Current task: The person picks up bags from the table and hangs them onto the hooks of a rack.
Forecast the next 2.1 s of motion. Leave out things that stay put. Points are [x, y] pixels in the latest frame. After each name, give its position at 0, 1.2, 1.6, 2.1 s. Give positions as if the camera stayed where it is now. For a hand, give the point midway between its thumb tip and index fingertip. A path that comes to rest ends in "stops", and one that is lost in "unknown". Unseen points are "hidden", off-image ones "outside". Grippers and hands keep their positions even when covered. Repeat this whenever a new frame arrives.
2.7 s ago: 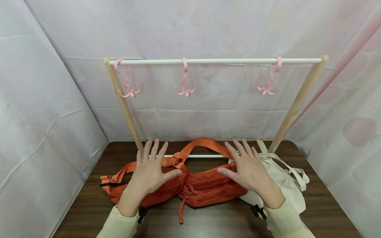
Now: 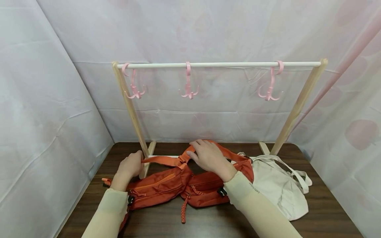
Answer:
orange waist bag: [157, 188] [153, 190] [150, 190] [148, 190]
left hand: [140, 163] [132, 140] [127, 135] [121, 129]
right hand: [187, 149] [153, 146] [145, 144] [151, 138]

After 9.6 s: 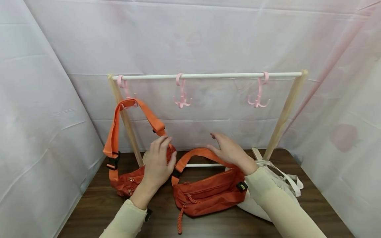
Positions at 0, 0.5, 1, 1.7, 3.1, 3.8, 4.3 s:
orange waist bag: [210, 194] [210, 194] [210, 194] [209, 195] [210, 196] [205, 191] [200, 183]
left hand: [172, 145] [192, 152] [195, 153] [194, 154] [203, 140] [193, 132] [185, 130]
right hand: [207, 140] [212, 143] [212, 150] [213, 160] [215, 144] [211, 131] [208, 120]

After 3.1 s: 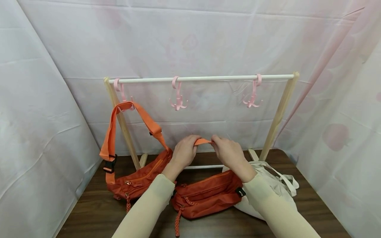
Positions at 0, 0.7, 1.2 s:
orange waist bag: [207, 196] [202, 191] [196, 183]
left hand: [199, 141] [190, 134] [181, 132]
right hand: [211, 145] [207, 132] [204, 121]

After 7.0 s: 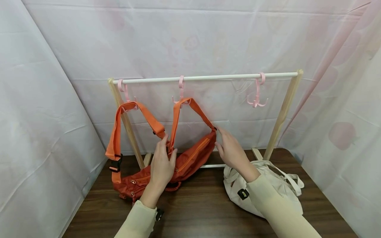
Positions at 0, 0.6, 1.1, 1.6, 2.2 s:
left hand: [171, 143] [171, 148] [174, 151] [186, 156] [212, 165]
right hand: [216, 135] [226, 147] [235, 152] [245, 156] [256, 160]

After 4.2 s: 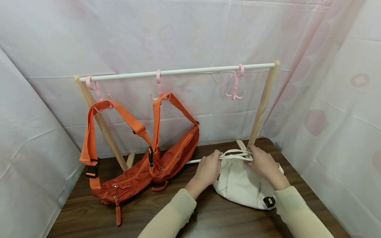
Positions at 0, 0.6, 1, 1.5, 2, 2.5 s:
cream shoulder bag: [245, 184] [243, 185] [243, 188] [237, 196] [239, 198] [241, 197]
left hand: [221, 158] [209, 144] [206, 136] [210, 123] [216, 118] [216, 118]
right hand: [246, 155] [242, 156] [245, 143] [249, 120] [251, 114] [253, 113]

